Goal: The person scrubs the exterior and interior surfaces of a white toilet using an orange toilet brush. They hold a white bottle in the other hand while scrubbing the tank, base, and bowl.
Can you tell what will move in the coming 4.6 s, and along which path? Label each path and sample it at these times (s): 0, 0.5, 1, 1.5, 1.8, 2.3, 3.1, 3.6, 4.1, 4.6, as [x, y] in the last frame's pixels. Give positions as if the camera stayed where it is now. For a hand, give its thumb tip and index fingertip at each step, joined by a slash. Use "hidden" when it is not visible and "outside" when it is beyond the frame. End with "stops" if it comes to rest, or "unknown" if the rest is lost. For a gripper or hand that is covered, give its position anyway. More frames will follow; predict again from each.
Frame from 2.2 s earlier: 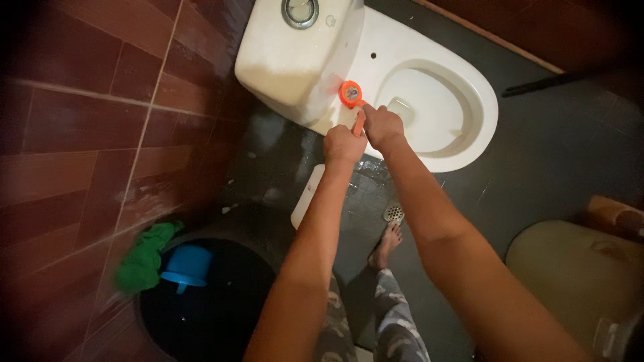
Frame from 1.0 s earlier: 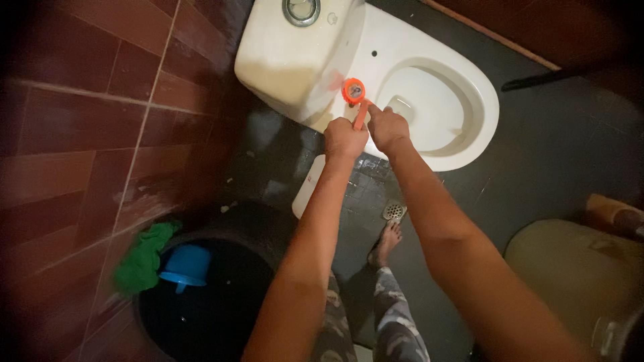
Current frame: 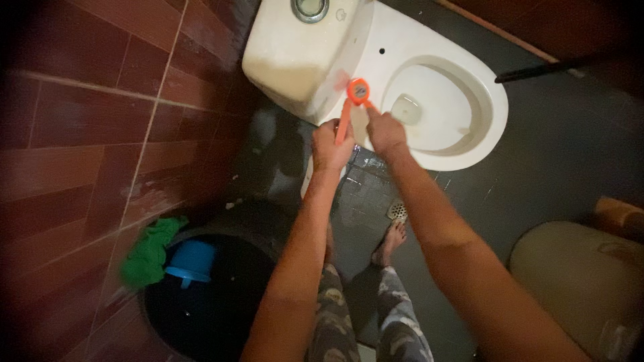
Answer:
orange toilet brush: [365, 101] [369, 145] [356, 117] [378, 125] [361, 121] [382, 127] [382, 121] [353, 139] [378, 109] [390, 135]
white spray bottle with orange nozzle: [332, 149] [320, 150] [319, 151] [320, 154] [322, 156] [324, 158] [320, 162] [320, 159] [324, 159] [327, 164]
left hand: [350, 125]/[350, 129] [331, 120]/[331, 121] [331, 122]/[331, 120] [333, 124]/[327, 118] [337, 125]/[328, 115] [335, 127]/[328, 118] [328, 131]/[322, 121] [330, 132]/[324, 116] [334, 131]/[331, 122] [340, 140]/[337, 132]
right hand: [371, 126]/[370, 107] [385, 174]/[378, 151] [363, 142]/[362, 127] [386, 151]/[384, 136] [370, 150]/[368, 133] [393, 156]/[391, 138] [394, 148]/[391, 131] [364, 170]/[360, 150] [386, 136]/[386, 124] [404, 167]/[402, 149]

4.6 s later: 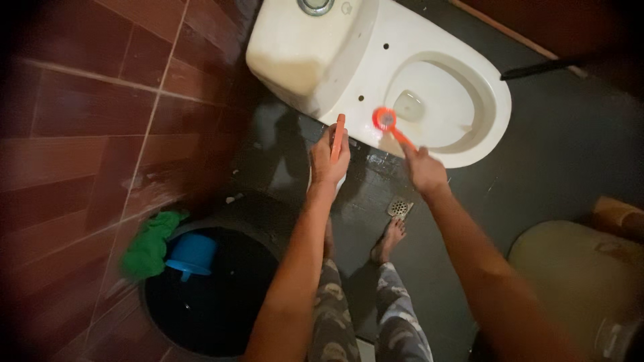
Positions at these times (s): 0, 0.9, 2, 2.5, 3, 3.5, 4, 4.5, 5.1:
orange toilet brush: [393, 131] [392, 90] [410, 49] [412, 65] [391, 74] [416, 36] [426, 46] [425, 38] [412, 18]
white spray bottle with orange nozzle: [330, 158] [342, 152] [348, 137] stops
left hand: [344, 134]/[340, 126] [364, 124]/[358, 134] [370, 107]/[365, 117] [369, 107]/[366, 119] [370, 105]/[364, 118] [370, 102]/[366, 114] [370, 104]/[364, 118] [372, 104]/[362, 122] [368, 103]/[362, 115]
right hand: [406, 163]/[406, 145] [406, 118]/[404, 99] [417, 77]/[418, 62] [425, 95]/[424, 77] [405, 104]/[403, 83] [425, 64]/[423, 40] [437, 75]/[436, 54] [429, 62]/[431, 43] [421, 43]/[419, 21]

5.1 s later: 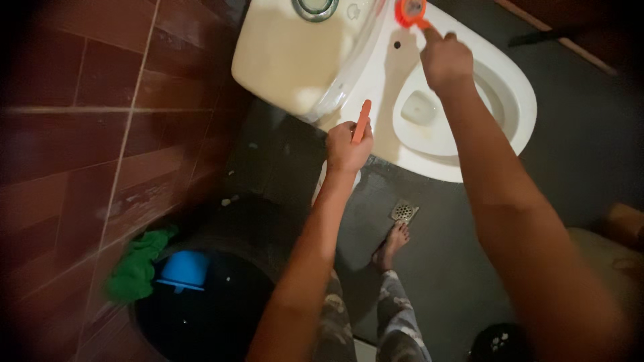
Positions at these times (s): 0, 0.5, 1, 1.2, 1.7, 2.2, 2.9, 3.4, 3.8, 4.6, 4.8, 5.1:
orange toilet brush: [420, 22] [438, 21] [444, 51] [464, 55] [398, 68] [385, 85] [378, 96] [388, 94] [368, 139] [378, 152] [389, 121] [362, 135]
white spray bottle with orange nozzle: [346, 152] [347, 155] [351, 157] [353, 156] [344, 158] [343, 160] [335, 166] [327, 177] [319, 183] stops
left hand: [368, 121]/[362, 132] [368, 125]/[363, 136] [374, 127]/[366, 137] [375, 125]/[367, 135] [369, 131]/[359, 147] [367, 133]/[359, 144] [355, 139]/[347, 138] [340, 148]/[337, 143] [329, 157]/[329, 151] stops
right hand: [428, 51]/[427, 26] [444, 49]/[446, 27] [454, 78]/[453, 59] [466, 88]/[472, 65] [413, 100]/[412, 76] [395, 118]/[395, 97] [390, 130]/[388, 111] [400, 123]/[398, 103] [387, 167]/[380, 147] [394, 183]/[387, 161] [394, 150]/[393, 134] [370, 166]/[368, 146]

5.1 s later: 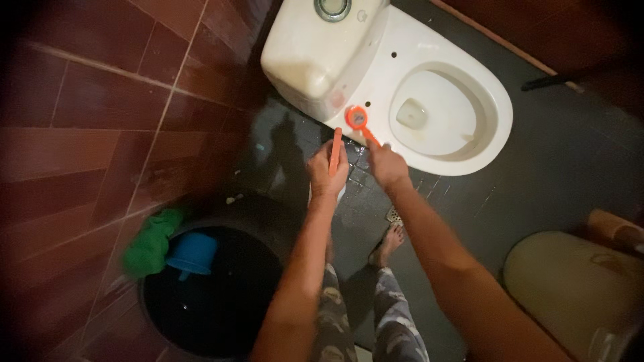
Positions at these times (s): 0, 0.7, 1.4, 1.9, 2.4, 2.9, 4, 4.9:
orange toilet brush: [365, 131] [375, 130] [388, 126] [398, 131] [365, 137] [366, 138] [377, 112] [371, 126]
white spray bottle with orange nozzle: [329, 172] [329, 171] [334, 171] [332, 176] [330, 178] [331, 182] [344, 186] [346, 187]
left hand: [341, 146]/[341, 142] [343, 147]/[341, 143] [347, 143]/[344, 139] [345, 150]/[342, 144] [344, 152]/[341, 154] [348, 157]/[343, 163] [362, 160]/[353, 164] [363, 161]/[354, 167]
right hand: [372, 160]/[371, 142] [382, 159]/[381, 140] [393, 153]/[393, 136] [404, 159]/[406, 142] [376, 168]/[371, 146] [370, 168]/[374, 151] [384, 139]/[383, 123] [387, 154]/[383, 137]

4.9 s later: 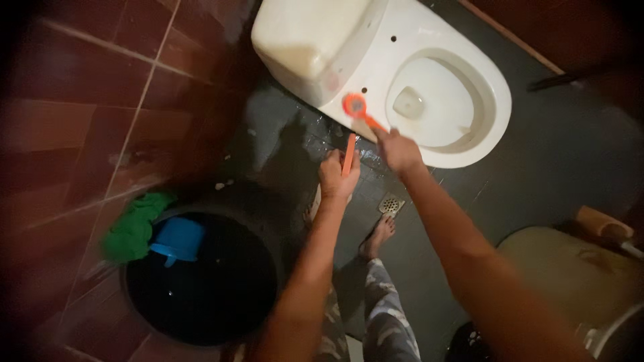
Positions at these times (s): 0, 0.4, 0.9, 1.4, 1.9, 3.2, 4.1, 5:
orange toilet brush: [365, 117] [387, 99] [372, 133] [368, 108] [393, 94] [396, 106] [404, 68] [394, 71]
white spray bottle with orange nozzle: [338, 178] [332, 175] [327, 171] [327, 172] [325, 168] [334, 167] [343, 159] [343, 148]
left hand: [356, 152]/[347, 158] [347, 146]/[340, 146] [340, 143]/[335, 139] [340, 143]/[333, 141] [338, 137]/[333, 133] [350, 138]/[343, 138] [361, 129]/[354, 130] [363, 119]/[353, 121]
right hand: [381, 145]/[377, 128] [393, 127]/[394, 111] [390, 158]/[380, 138] [376, 136]/[374, 119] [400, 121]/[400, 107] [411, 138]/[408, 121] [409, 91]/[410, 73] [399, 95]/[398, 71]

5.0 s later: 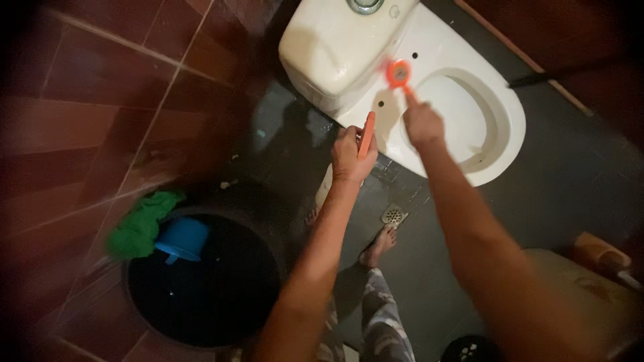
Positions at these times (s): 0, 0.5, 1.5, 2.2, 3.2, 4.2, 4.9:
orange toilet brush: [406, 87] [394, 94] [402, 84] [401, 76] [391, 103] [386, 107] [422, 63]
white spray bottle with orange nozzle: [351, 161] [351, 161] [347, 155] [351, 153] [350, 155] [354, 146] [365, 141]
left hand: [373, 135]/[363, 135] [375, 136]/[362, 142] [369, 127]/[357, 136] [378, 129]/[363, 135] [370, 129]/[360, 134] [374, 119]/[367, 113] [386, 116]/[377, 108]
right hand: [409, 112]/[410, 87] [405, 123]/[406, 109] [409, 110]/[413, 96] [401, 102]/[405, 88] [393, 126]/[396, 109] [398, 142]/[397, 123] [426, 100]/[428, 80]

